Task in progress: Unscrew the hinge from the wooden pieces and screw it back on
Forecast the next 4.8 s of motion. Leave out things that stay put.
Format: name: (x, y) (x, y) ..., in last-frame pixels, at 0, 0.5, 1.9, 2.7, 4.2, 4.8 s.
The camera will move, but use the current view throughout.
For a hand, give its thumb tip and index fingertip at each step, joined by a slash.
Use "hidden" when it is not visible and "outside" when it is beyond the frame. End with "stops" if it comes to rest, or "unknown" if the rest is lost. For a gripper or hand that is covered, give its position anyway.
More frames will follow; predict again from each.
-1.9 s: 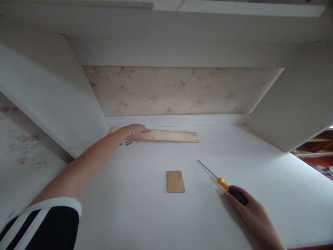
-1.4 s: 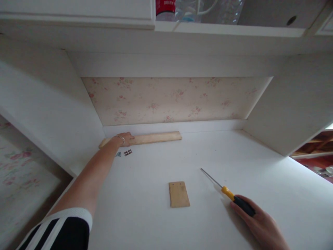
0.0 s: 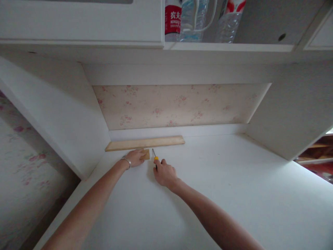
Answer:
left hand: (144, 160)/(146, 154) (157, 179)/(160, 169) outside/(191, 224) (189, 249)/(188, 220) stops
right hand: (156, 167)/(156, 163) (157, 181)/(155, 174) (162, 207)/(160, 201) (164, 202)/(167, 205) (171, 199)/(176, 201) (160, 204)/(161, 207)

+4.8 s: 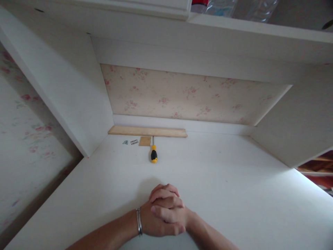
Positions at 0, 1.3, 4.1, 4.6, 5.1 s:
right hand: (158, 188)/(158, 190) (162, 185)/(167, 186) unknown

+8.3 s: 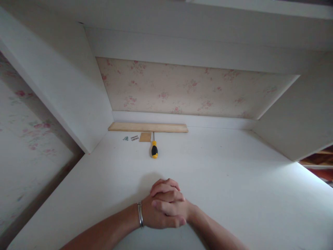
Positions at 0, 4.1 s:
left hand: (180, 225)/(185, 201) (180, 206)/(183, 207)

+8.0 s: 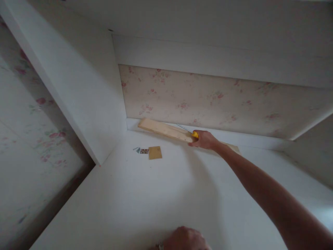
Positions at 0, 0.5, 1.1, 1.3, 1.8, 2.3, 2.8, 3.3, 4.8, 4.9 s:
long wooden plank: (185, 137) (214, 171) (203, 175) stops
small wooden block: (155, 152) (155, 152) (155, 152) (155, 152) (155, 152) (155, 152) (155, 152) (155, 152) (164, 147) (170, 154)
yellow and black screwdriver: (196, 135) (228, 169) (220, 177) (241, 188) (286, 240) (291, 242) (293, 242) (298, 245) stops
left hand: outside outside outside outside outside outside outside outside (169, 158)/(165, 141) (176, 167)/(173, 147)
right hand: (190, 145)/(194, 138) (224, 182)/(221, 168) (216, 183)/(216, 174) (236, 188)/(239, 186) (284, 241)/(288, 237) (288, 244)/(290, 239) outside/(296, 246) outside/(299, 249) (281, 232)/(279, 226) (261, 216)/(259, 207)

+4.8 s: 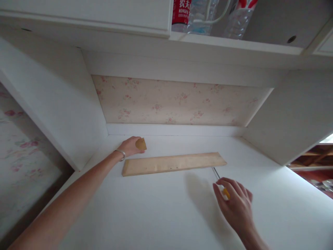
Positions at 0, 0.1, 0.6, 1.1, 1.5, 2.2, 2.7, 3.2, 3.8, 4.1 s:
small wooden block: (140, 144) (145, 149) (164, 184) (165, 188) (173, 190) (174, 190) (172, 187) stops
left hand: (144, 153)/(141, 139) (149, 159)/(146, 143) (167, 201)/(165, 172) (168, 204)/(168, 178) (177, 205)/(176, 183) (148, 173)/(150, 167) (147, 171)/(150, 166) (126, 154)/(127, 154) (129, 151)/(123, 153) (129, 152)/(122, 152)
right hand: (216, 186)/(216, 184) (204, 179)/(204, 174) (176, 173)/(174, 157) (170, 173)/(168, 158) (180, 172)/(178, 170) (179, 197)/(176, 182) stops

